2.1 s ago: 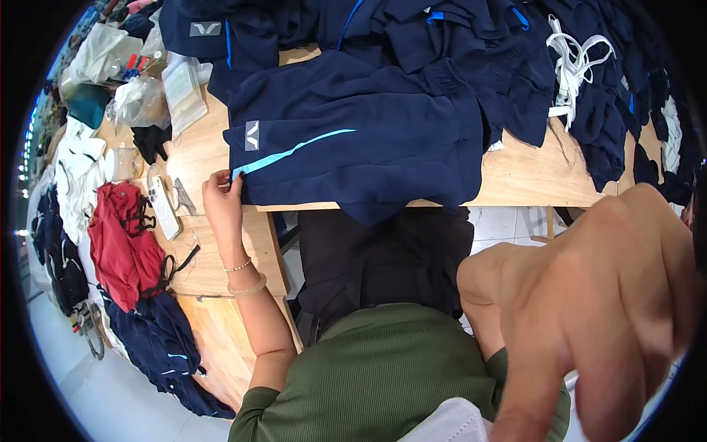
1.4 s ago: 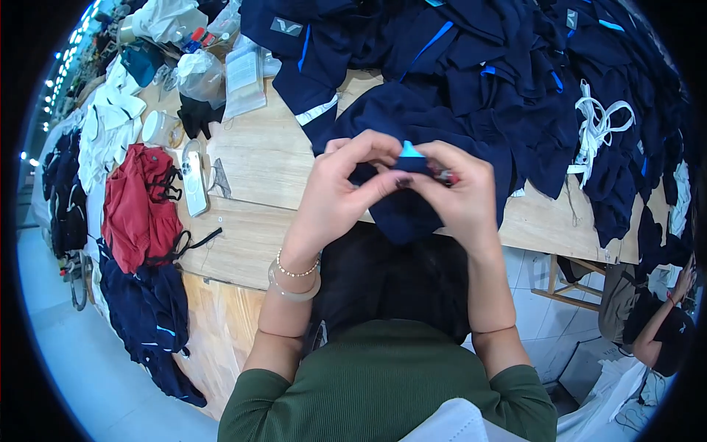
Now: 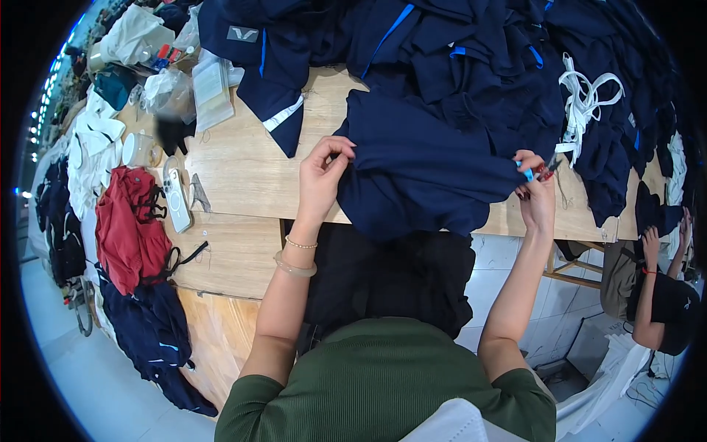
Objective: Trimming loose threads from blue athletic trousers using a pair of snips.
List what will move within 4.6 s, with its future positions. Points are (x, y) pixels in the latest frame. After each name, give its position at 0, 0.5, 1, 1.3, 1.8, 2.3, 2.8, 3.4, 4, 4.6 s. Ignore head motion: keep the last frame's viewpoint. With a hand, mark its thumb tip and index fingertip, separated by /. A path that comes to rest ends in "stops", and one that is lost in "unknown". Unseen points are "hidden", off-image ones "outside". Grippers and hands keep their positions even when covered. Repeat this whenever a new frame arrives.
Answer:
navy athletic shorts with light blue stripe: (420, 166) (419, 161) (417, 161) (409, 157) (403, 154) (405, 153) (405, 152) stops
red-handled thread snips: (546, 172) (538, 179) (519, 179) (500, 179) (458, 186) (516, 186) (457, 190) (457, 187) (453, 186) (454, 203)
left hand: (348, 154)/(352, 149) (389, 197)/(396, 191) (374, 171)/(378, 181) (379, 174)/(382, 184) (379, 179)/(387, 174) (377, 177)/(383, 178) (379, 174)/(387, 182) (380, 173)/(386, 179) (380, 176)/(389, 178) (389, 173)/(395, 167)
right hand: (519, 171)/(522, 165) (519, 188)/(514, 183) (533, 176)/(534, 158) (483, 184)/(500, 162) (444, 199)/(467, 182) (528, 171)/(539, 159) (440, 200)/(462, 188) (444, 197)/(466, 186) (441, 198)/(462, 183) (436, 198)/(442, 179)

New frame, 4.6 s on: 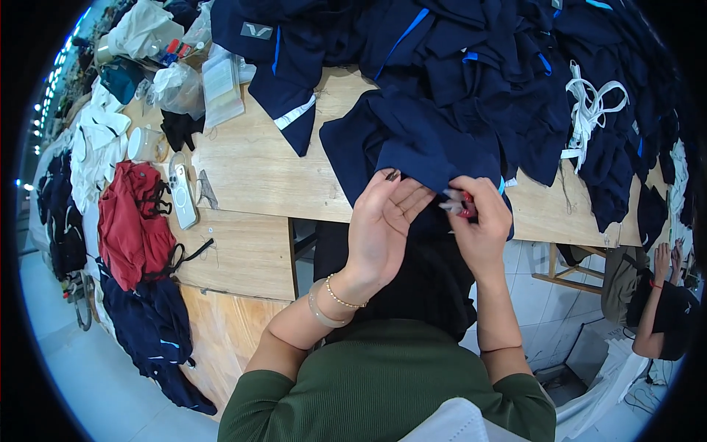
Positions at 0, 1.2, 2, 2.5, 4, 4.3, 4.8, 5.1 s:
navy athletic shorts with light blue stripe: (420, 149) (431, 170) (424, 170) stops
red-handled thread snips: (464, 206) hidden (481, 177) (465, 184) (479, 182) (477, 183) (474, 182) (470, 182)
left hand: (403, 175)/(408, 169) (422, 152)/(433, 163) (413, 155)/(426, 157) (414, 157)/(430, 156) (427, 159)/(432, 148) stops
right hand: (446, 201)/(454, 182) (480, 144)/(475, 137) (469, 184)/(484, 170) (449, 196)/(472, 185) (466, 194)/(486, 173) (463, 193)/(483, 174) (462, 193)/(482, 174) (459, 194)/(477, 174)

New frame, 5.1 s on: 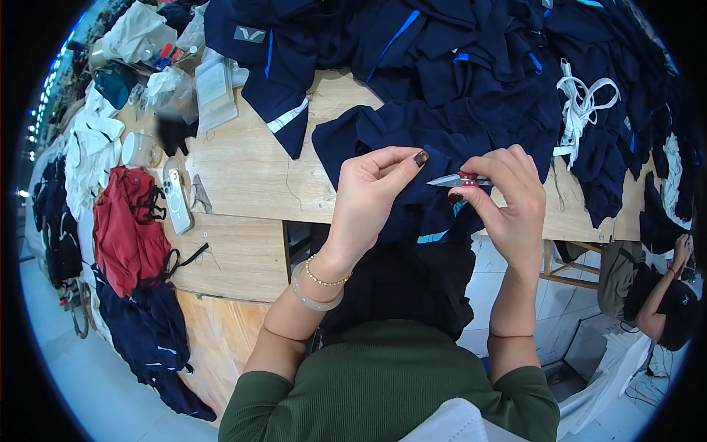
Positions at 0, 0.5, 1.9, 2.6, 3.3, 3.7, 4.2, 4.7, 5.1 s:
navy athletic shorts with light blue stripe: (418, 175) (419, 175) (406, 169) (393, 137) (436, 151) (415, 158) (394, 164) (388, 170) (395, 173)
red-handled thread snips: (463, 180) (468, 176) (436, 240) (519, 45) (604, 189) (568, 95) (474, 141) (510, 154) (505, 182)
left hand: (419, 159)/(426, 152) (419, 157)/(425, 153) (335, 106)/(342, 87) (238, 111)/(221, 91) (263, 201)/(257, 186) (191, 177)/(195, 171) (225, 178)/(230, 176) (201, 180)/(199, 183) (354, 171)/(356, 152)
right hand: (452, 192)/(470, 172) (459, 188)/(478, 170) (447, 236)/(445, 227) (488, 43)/outside (583, 172)/(585, 171) (555, 85)/(549, 89) (459, 145)/(466, 159) (494, 156)/(492, 153) (480, 185)/(479, 187)

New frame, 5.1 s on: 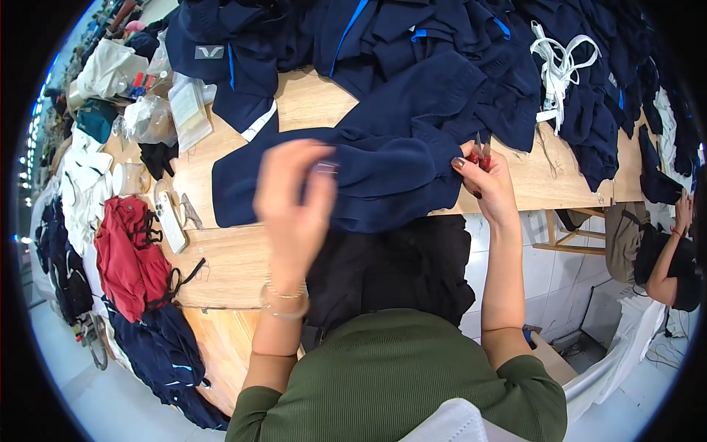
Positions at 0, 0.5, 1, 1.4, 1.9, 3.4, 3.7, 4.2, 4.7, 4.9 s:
navy athletic shorts with light blue stripe: (365, 164) (361, 161) (360, 163) (362, 158) (380, 159) (349, 155) (345, 155) (347, 156) (354, 155) (356, 155)
red-handled thread snips: (482, 155) (481, 160) (515, 163) (474, 150) (479, 129) (446, 148) (445, 138) (470, 163) (486, 158) (490, 163)
left hand: (317, 171)/(314, 152) (411, 220)/(420, 189) (410, 220)/(420, 187) (398, 206)/(403, 171) (366, 157)/(368, 137) (413, 134)/(406, 141) (405, 128)/(402, 135) (405, 138)/(399, 127) (427, 181)/(430, 148) (427, 178)/(430, 155)
right hand: (455, 161)/(455, 164) (465, 163)/(456, 161) (492, 159)/(487, 163) (446, 157)/(448, 169) (451, 121)/(453, 138) (441, 154)/(451, 142) (446, 143)/(453, 137) (437, 165)/(434, 168) (454, 156)/(453, 167) (454, 157)/(456, 171)

